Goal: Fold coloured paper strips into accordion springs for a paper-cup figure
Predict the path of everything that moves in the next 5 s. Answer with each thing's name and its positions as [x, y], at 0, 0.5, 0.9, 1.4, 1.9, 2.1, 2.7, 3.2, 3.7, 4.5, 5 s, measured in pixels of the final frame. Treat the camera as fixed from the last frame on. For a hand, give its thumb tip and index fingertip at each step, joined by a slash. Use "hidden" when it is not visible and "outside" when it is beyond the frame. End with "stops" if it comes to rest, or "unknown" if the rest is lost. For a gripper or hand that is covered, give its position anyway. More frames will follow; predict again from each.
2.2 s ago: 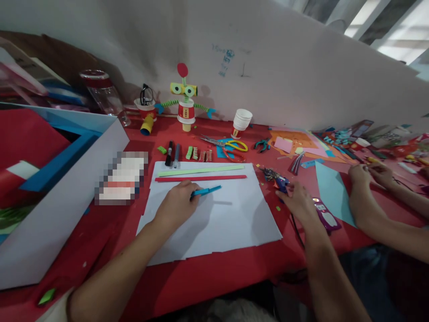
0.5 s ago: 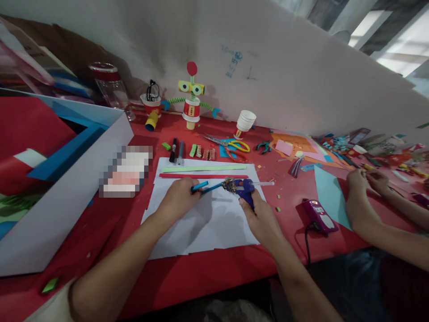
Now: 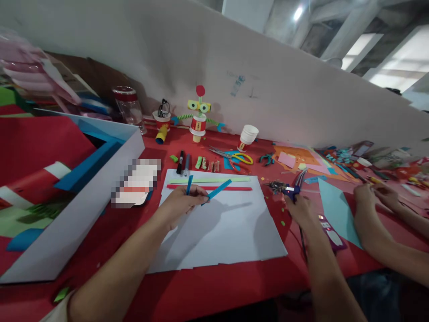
blue paper strip: [219, 190] [221, 188] [214, 192] [216, 201] [210, 195] [214, 189] [207, 193] [209, 194] [217, 183] [223, 184] [226, 185]
blue paper strip: [190, 184] [192, 185] [200, 189] [207, 199] [162, 168] [100, 161] [183, 179] [182, 180] [191, 181] [195, 179] [198, 185]
left hand: [208, 199]/[207, 199] [213, 195]/[212, 199] [202, 193]/[203, 198] [197, 204]/[211, 201] [177, 169]/[169, 157] [141, 155]/[105, 137] [202, 184]/[198, 189] [206, 185]/[200, 191] [196, 174]/[197, 178] [206, 182]/[205, 184] [216, 191]/[211, 193]
right hand: [286, 195]/[289, 200] [213, 190]/[212, 191] [223, 189]/[223, 192] [222, 202]/[212, 207] [221, 196]/[217, 204] [221, 195]/[217, 199] [214, 197]/[213, 206] [215, 200]/[212, 203] [222, 189]/[215, 194] [219, 189]/[222, 195] [220, 190]/[222, 193]

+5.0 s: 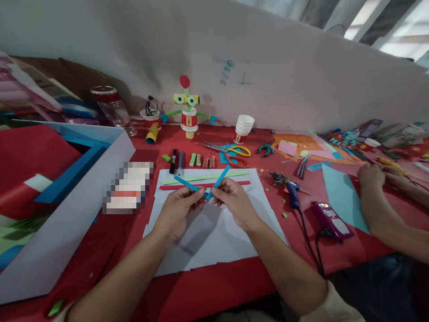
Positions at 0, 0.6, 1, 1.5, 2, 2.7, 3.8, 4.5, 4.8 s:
blue hot glue gun: [290, 186] [290, 186] [290, 186] [290, 186] [290, 186] [290, 186] [290, 186] [290, 186] [280, 192]
blue paper strip: [219, 182] [219, 180] [219, 180] [236, 171] [224, 176] [221, 181] [221, 181] [204, 188] [205, 188]
blue paper strip: [189, 185] [190, 188] [189, 184] [206, 164] [196, 181] [192, 182] [187, 184] [201, 198] [204, 200]
left hand: [208, 190]/[204, 192] [209, 195]/[206, 192] [206, 194]/[202, 186] [224, 171]/[220, 171] [212, 191]/[209, 189] [210, 193]/[208, 191] [204, 190]/[200, 190] [214, 201]/[212, 202] [214, 207]/[214, 206]
right hand: [212, 188]/[216, 190] [211, 189]/[215, 191] [208, 194]/[212, 194] [225, 179]/[227, 178] [214, 190]/[217, 187] [212, 193]/[211, 184] [214, 196]/[212, 186] [287, 190]/[292, 186] unknown

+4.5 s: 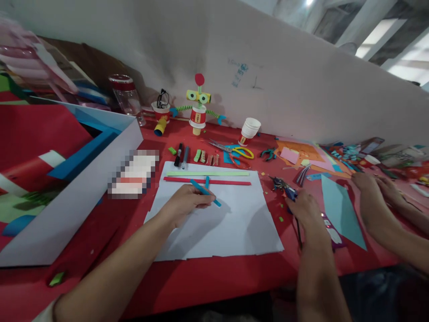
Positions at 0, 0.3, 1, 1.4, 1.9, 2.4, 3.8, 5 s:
blue hot glue gun: [289, 191] [278, 196] [243, 213] [243, 214] [246, 212] [282, 188] stops
blue paper strip: [207, 182] [207, 183] [206, 184] [206, 183] [206, 183] [204, 191] [220, 178] [217, 172]
blue paper strip: [204, 191] [205, 194] [206, 195] [206, 195] [206, 195] [180, 173] [193, 181] [192, 180]
left hand: [216, 196]/[213, 197] [214, 202]/[214, 201] [211, 203]/[212, 203] [211, 203]/[212, 203] [211, 203]/[212, 203] [196, 172]/[192, 175] [208, 185]/[206, 187] [208, 181]/[204, 185]

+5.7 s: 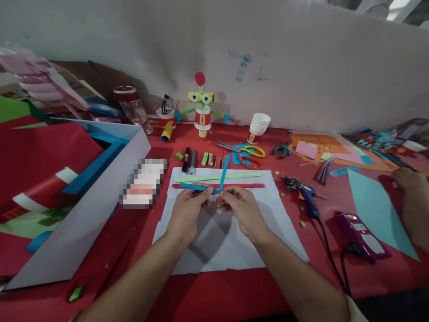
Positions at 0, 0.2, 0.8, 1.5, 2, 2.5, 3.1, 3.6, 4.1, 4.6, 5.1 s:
blue paper strip: [224, 174] [226, 173] [226, 172] [228, 172] [221, 174] [214, 175] [206, 179] [205, 183] [203, 182] [201, 186] [198, 194]
blue paper strip: [197, 188] [200, 187] [198, 186] [201, 187] [233, 199] [235, 198] [232, 185] [232, 183] [232, 179] [228, 175] [224, 176]
left hand: [215, 187]/[211, 189] [217, 191]/[214, 187] [218, 192]/[215, 197] [221, 194]/[221, 192] [222, 196]/[218, 195] [222, 196]/[220, 190] [217, 191]/[214, 194] [220, 195]/[220, 197] [221, 194]/[218, 200] [220, 192]/[218, 193] [222, 195]/[220, 195]
right hand: [219, 192]/[221, 195] [221, 191]/[223, 195] [221, 193]/[221, 196] [223, 191]/[225, 196] [218, 198]/[222, 199] [221, 201]/[217, 200] [219, 194]/[220, 201] [222, 194]/[226, 203] [222, 192]/[225, 199] stops

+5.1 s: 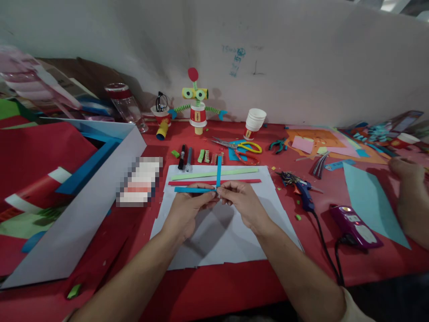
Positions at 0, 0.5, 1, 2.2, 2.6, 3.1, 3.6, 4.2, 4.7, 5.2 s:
blue paper strip: [194, 191] [192, 190] [198, 189] [231, 181] [231, 181] [224, 171] [220, 171] [216, 170] stops
blue paper strip: [219, 172] [217, 172] [218, 172] [205, 174] [204, 177] [196, 179] [196, 185] stops

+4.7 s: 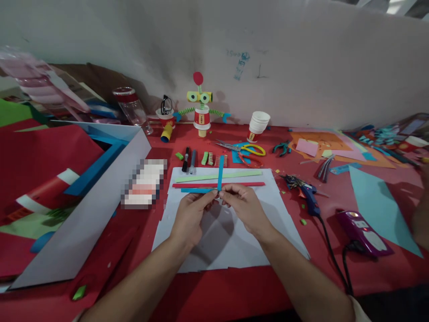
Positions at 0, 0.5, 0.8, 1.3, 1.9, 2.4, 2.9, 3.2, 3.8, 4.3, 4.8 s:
blue paper strip: [221, 174] [221, 173] [226, 173] [221, 174] [212, 171] [206, 178] [212, 176] [213, 175] [213, 175] [204, 184] [201, 185]
blue paper strip: [198, 191] [199, 190] [202, 187] [232, 202] [235, 186] [233, 183] [237, 179] [238, 179] [237, 179] [231, 183] [224, 176]
left hand: [219, 190]/[216, 194] [219, 190]/[216, 197] [220, 194]/[218, 193] [222, 195]/[219, 193] [217, 189]/[216, 190] [221, 193]/[219, 193] [214, 189]/[214, 186] [179, 183]/[162, 165] [211, 195]/[210, 183] [220, 197]/[218, 197] [218, 192]/[214, 194]
right hand: [220, 192]/[219, 197] [220, 192]/[220, 197] [223, 190]/[224, 198] [221, 192]/[223, 199] [220, 191]/[219, 194] [221, 192]/[223, 199] [225, 188]/[227, 196] [226, 187]/[228, 194] [225, 188]/[227, 195] [221, 195]/[224, 201] [220, 192]/[219, 194]

